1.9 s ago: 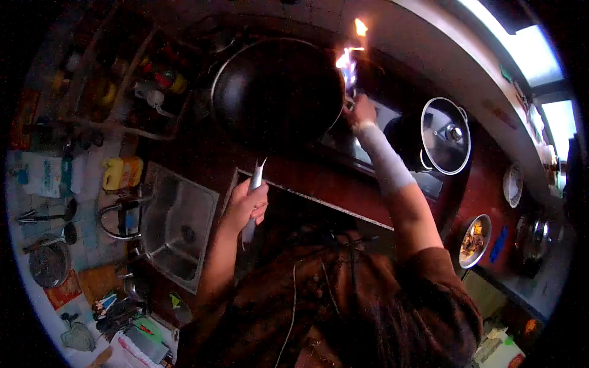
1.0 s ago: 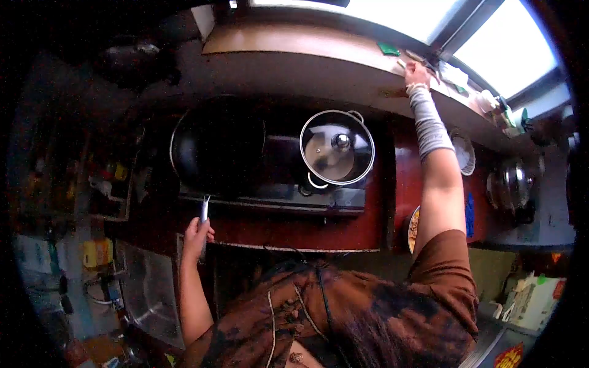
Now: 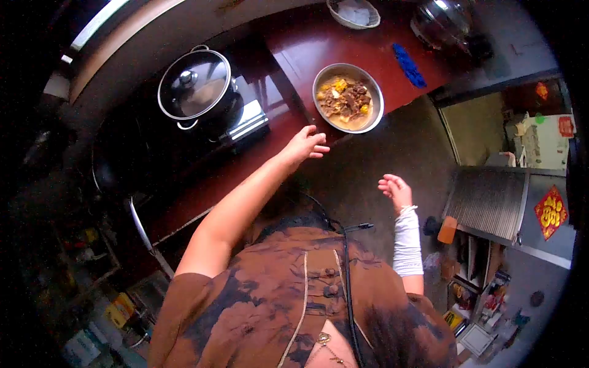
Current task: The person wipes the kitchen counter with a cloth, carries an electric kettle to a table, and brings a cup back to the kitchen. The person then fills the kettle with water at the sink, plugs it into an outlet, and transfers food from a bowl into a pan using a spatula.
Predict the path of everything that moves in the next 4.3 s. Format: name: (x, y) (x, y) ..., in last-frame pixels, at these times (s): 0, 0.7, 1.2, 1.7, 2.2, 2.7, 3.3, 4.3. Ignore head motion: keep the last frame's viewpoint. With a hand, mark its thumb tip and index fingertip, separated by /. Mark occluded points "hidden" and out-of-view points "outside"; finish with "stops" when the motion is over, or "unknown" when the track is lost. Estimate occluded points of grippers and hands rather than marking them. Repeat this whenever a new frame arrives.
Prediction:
metal bowl of food: (348, 98) (351, 96) (356, 93) (358, 97) (345, 99) (337, 113) stops
left hand: (324, 132)/(317, 126) (335, 113)/(335, 114) (341, 113)/(340, 115) (343, 116)/(344, 117) (338, 125)/(336, 119) (231, 218)/(234, 214) (130, 294)/(125, 297) (140, 318)/(126, 314)
right hand: (389, 179)/(385, 174) (405, 156)/(401, 154) (436, 127)/(431, 125) (447, 164)/(444, 161) (449, 174)/(446, 171) (416, 165)/(412, 157) (354, 177)/(349, 167) (365, 200)/(361, 192)

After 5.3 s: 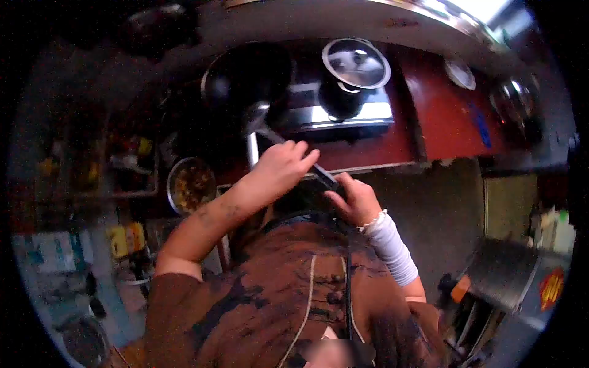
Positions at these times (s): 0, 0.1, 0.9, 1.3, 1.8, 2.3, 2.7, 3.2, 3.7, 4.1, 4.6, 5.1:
metal spatula with dark handle: (281, 144) (279, 133) (271, 109) stops
blue cloth: (481, 128) (481, 128) (481, 128) (481, 128) (481, 128) (481, 128) (476, 113) (460, 109) stops
left hand: (301, 163)/(315, 150) (298, 152)/(310, 138) (207, 182)/(209, 171) (272, 153)/(281, 142) (462, 201)/(466, 196) (490, 156)/(492, 145) (476, 119)/(478, 107) (496, 134)/(496, 124) (537, 151)/(535, 148) (541, 139)/(538, 140) (541, 138)/(538, 141) (544, 139)/(543, 143)
right hand: (328, 192)/(336, 179) (324, 179)/(330, 169) (287, 139)/(296, 134) (354, 167)/(357, 160) (447, 265)/(446, 261) (470, 260)/(468, 258) (494, 243)/(492, 242) (507, 218)/(506, 217) (523, 206)/(522, 205) (530, 193)/(528, 194) (527, 150)/(527, 145) (525, 149)/(525, 143)

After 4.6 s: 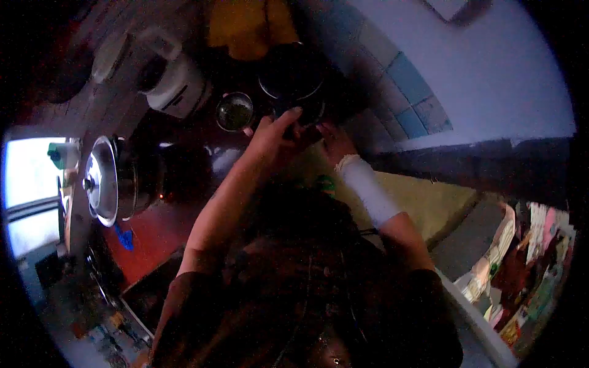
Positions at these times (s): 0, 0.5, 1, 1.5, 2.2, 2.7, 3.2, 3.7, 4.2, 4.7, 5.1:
black electric kettle: (291, 83) (292, 81) (256, 148) (194, 293) (180, 359) (167, 360) (155, 349) (144, 348) (142, 348) (146, 342) (154, 355)
left hand: (296, 107)/(294, 125) (301, 106)/(305, 128) (262, 221)/(267, 233) (214, 319)/(224, 317) (188, 354)/(192, 350) (169, 351)/(169, 353) (156, 352)/(157, 350) (146, 348)/(147, 351) (143, 350)/(144, 350) (146, 346)/(148, 344) (152, 357)/(153, 354)
right hand: (324, 140)/(319, 123) (319, 137)/(314, 122) (347, 145)/(344, 134) (189, 307)/(181, 304) outside (156, 364)/(157, 366) (133, 349)/(134, 350) (126, 343)/(128, 343) (129, 344)/(130, 344) (136, 346)/(137, 345) (145, 345)/(147, 345)

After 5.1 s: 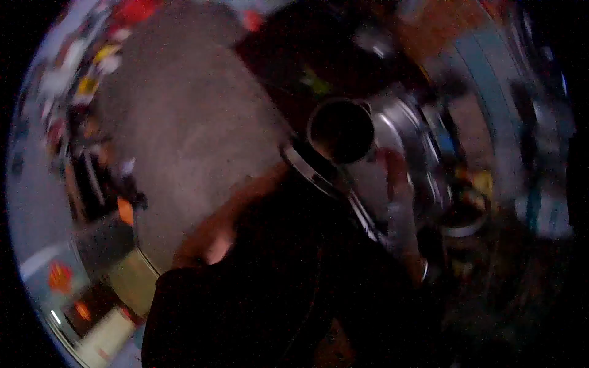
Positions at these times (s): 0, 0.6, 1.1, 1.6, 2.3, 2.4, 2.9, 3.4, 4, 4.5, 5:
black electric kettle: (337, 136) (150, 246) (131, 295) (119, 311) (102, 303) (100, 300) (94, 295) (89, 293) (84, 285) (80, 279) (77, 272)
left hand: (310, 170)/(317, 165) (146, 278)/(159, 278) (137, 307)/(146, 305) (122, 313)/(128, 313) (105, 305)/(109, 304) (102, 303)/(106, 302) (97, 298)/(99, 298) (92, 298)/(94, 298) (87, 289)/(88, 289) (82, 282)/(83, 282) (80, 278)/(81, 277)
right hand: (387, 157)/(382, 152) (171, 228)/(165, 214) (128, 284)/(127, 277) (115, 306)/(112, 302) (99, 299)/(96, 296) (98, 296)/(96, 293) (93, 292)/(91, 290) (88, 291)/(85, 287) (83, 283)/(81, 280) (79, 276)/(78, 273) (77, 272)/(76, 270)

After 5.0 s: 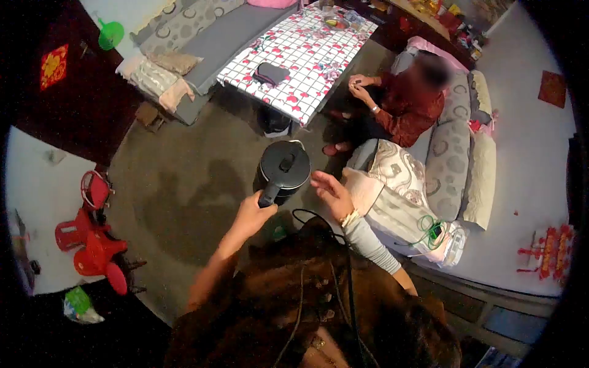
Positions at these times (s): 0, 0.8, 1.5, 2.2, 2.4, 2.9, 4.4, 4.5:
black electric kettle: (284, 169) (289, 67) (288, 40) (285, 33) (287, 33) (296, 30) (310, 48) (310, 49)
clear glass cup: hidden hidden outside outside outside outside outside (355, 24)
left hand: (273, 205)/(269, 201) (273, 108)/(271, 108) (277, 80)/(275, 83) (276, 72)/(275, 74) (277, 71)/(276, 73) (281, 63)/(280, 65) (292, 75)/(292, 75) (292, 76)/(292, 75)
right hand: (319, 191)/(318, 174) (344, 121)/(340, 118) (359, 114)/(354, 120) (355, 105)/(350, 109) (355, 108)/(351, 112) (355, 123)/(351, 124) (361, 89)/(352, 98) (364, 87)/(356, 97)

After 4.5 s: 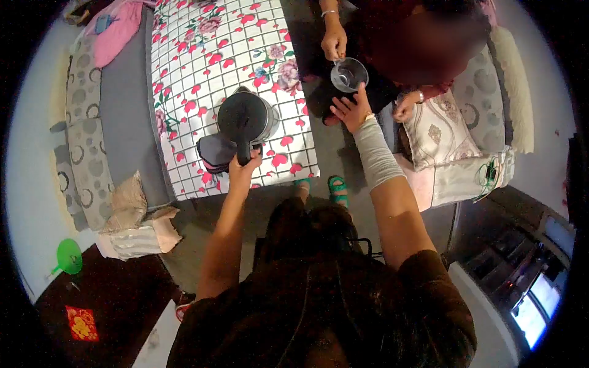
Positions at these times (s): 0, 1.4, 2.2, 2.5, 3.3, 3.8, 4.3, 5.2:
black electric kettle: (247, 119) (433, 307) hidden hidden hidden hidden hidden hidden
clear glass cup: (349, 75) (472, 329) (522, 304) (529, 295) (555, 255) (559, 240) (566, 222) hidden
left hand: (256, 156)/(254, 150) (443, 288)/(439, 285) (504, 270)/(502, 270) (513, 264)/(511, 265) (543, 236)/(541, 237) (548, 226)/(547, 226) (555, 210)/(554, 210) (562, 197)/(562, 195)
right hand: (362, 83)/(351, 93) (447, 291)/(450, 282) (438, 298)/(435, 296) (467, 289)/(464, 287) (528, 256)/(528, 255) (544, 233)/(545, 231) (553, 218)/(553, 216) (558, 210)/(557, 209)

